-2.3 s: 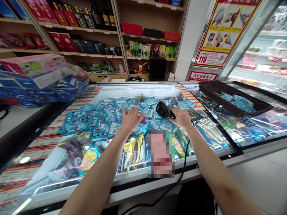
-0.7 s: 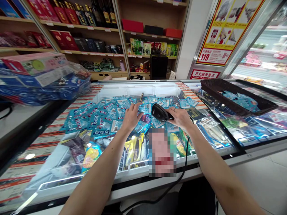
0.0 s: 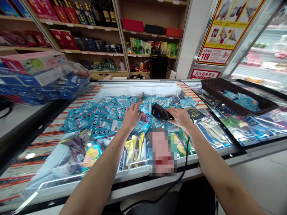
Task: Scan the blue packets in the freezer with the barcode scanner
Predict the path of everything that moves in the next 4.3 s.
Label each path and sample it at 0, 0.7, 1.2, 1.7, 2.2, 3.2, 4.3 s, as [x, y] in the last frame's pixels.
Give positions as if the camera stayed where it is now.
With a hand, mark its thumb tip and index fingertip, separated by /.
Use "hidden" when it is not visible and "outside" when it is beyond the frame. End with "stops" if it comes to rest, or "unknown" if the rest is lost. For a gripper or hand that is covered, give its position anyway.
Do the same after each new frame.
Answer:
black barcode scanner: [161, 113] [167, 108] [168, 107] [167, 107] [168, 106] [167, 107] [163, 111]
blue packet: [144, 108] [134, 106] hidden hidden hidden hidden hidden
blue packet: hidden hidden hidden hidden hidden [147, 116] [142, 107]
left hand: [143, 112]/[142, 104] [136, 112]/[140, 110] [140, 113]/[139, 111] [141, 111]/[139, 112] [151, 117]/[154, 116] [153, 120]/[154, 109] [141, 108]/[139, 106]
right hand: [167, 118]/[166, 112] [172, 114]/[172, 108] [174, 113]/[174, 106] [173, 113]/[173, 107] [173, 112]/[174, 107] [172, 113]/[173, 107] [169, 116]/[168, 110]

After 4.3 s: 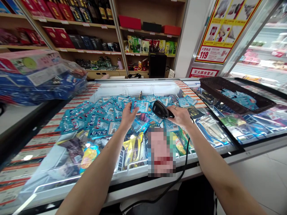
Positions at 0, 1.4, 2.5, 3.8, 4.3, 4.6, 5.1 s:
blue packet: hidden hidden hidden [149, 113] [146, 108] [145, 108] [143, 106]
left hand: [139, 108]/[138, 105] [139, 108]/[137, 103] [140, 112]/[139, 110] [153, 118]/[150, 111] [148, 113]/[142, 108] [144, 110]/[138, 106] [141, 110]/[137, 107]

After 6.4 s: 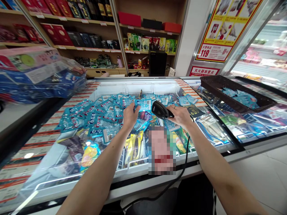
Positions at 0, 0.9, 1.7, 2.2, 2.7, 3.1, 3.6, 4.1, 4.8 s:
black barcode scanner: [161, 110] [169, 103] [170, 103] [168, 103] [166, 104] [165, 105] [161, 103] [161, 109] [161, 109]
blue packet: hidden hidden hidden hidden [151, 101] [150, 100] [145, 104] stops
left hand: [140, 107]/[137, 110] [147, 112]/[147, 113] [147, 113]/[150, 110] [146, 104]/[148, 97] [149, 101]/[149, 99] [149, 104]/[143, 94] [142, 106]/[139, 103] [142, 106]/[141, 104] [143, 106]/[141, 104]
right hand: [167, 116]/[166, 109] [174, 110]/[175, 103] [173, 109]/[175, 103] [173, 109]/[173, 103] [172, 110]/[172, 103] [171, 111]/[170, 104] [167, 108]/[166, 101] [168, 114]/[167, 108] [167, 114]/[167, 108]

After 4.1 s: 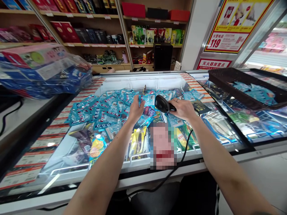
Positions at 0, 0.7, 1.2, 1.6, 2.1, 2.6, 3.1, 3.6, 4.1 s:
black barcode scanner: [163, 105] [163, 105] [163, 105] [162, 105] [163, 105] [163, 105] [164, 104] [171, 98] [172, 98]
left hand: [144, 102]/[143, 99] [145, 102]/[142, 100] [145, 102]/[143, 100] [145, 102]/[143, 99] [146, 102]/[143, 99] [145, 102]/[143, 98] [145, 102]/[143, 98] [141, 104]/[136, 89] [146, 104]/[146, 100]
right hand: [170, 110]/[169, 103] [170, 110]/[169, 104] [170, 110]/[169, 104] [170, 110]/[169, 104] [170, 110]/[169, 104] [170, 110]/[169, 104] [170, 110]/[170, 104] [176, 104]/[178, 98] [177, 104]/[178, 99]

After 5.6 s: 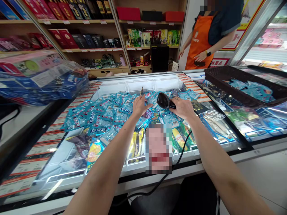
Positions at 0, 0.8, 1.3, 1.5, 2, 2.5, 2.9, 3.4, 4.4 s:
black barcode scanner: [165, 102] [161, 104] [159, 106] [159, 107] [159, 107] [158, 107] [158, 107] [158, 107] [169, 97]
blue packet: [150, 99] [147, 100] [141, 102] [141, 103] [142, 103] [142, 103] [142, 103] [142, 103] hidden
left hand: [152, 105]/[146, 95] [144, 100]/[141, 97] [140, 104]/[136, 100] [141, 104]/[136, 101] [141, 105]/[137, 102] [141, 104]/[138, 100] [141, 104]/[137, 101] [141, 106]/[137, 100] [141, 107]/[143, 99]
right hand: [171, 108]/[171, 102] [169, 110]/[168, 103] [166, 111]/[166, 105] [165, 112]/[165, 106] [165, 112]/[165, 106] [165, 112]/[164, 106] [165, 112]/[164, 106] [165, 112]/[164, 106] [174, 104]/[176, 99]

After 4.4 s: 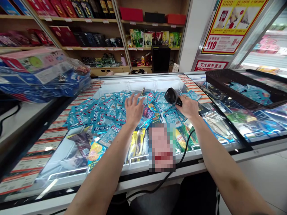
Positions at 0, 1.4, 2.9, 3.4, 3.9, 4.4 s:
black barcode scanner: [172, 97] [169, 99] [162, 106] [167, 101] stops
blue packet: hidden [154, 104] [149, 101] [143, 99] hidden hidden
left hand: [145, 107]/[147, 99] [153, 108]/[151, 105] [148, 107]/[149, 97] [142, 104]/[140, 94] [149, 105]/[150, 101] [160, 112]/[155, 105]
right hand: [177, 104]/[179, 99] [173, 106]/[175, 99] [169, 111]/[168, 105] [173, 108]/[173, 101] stops

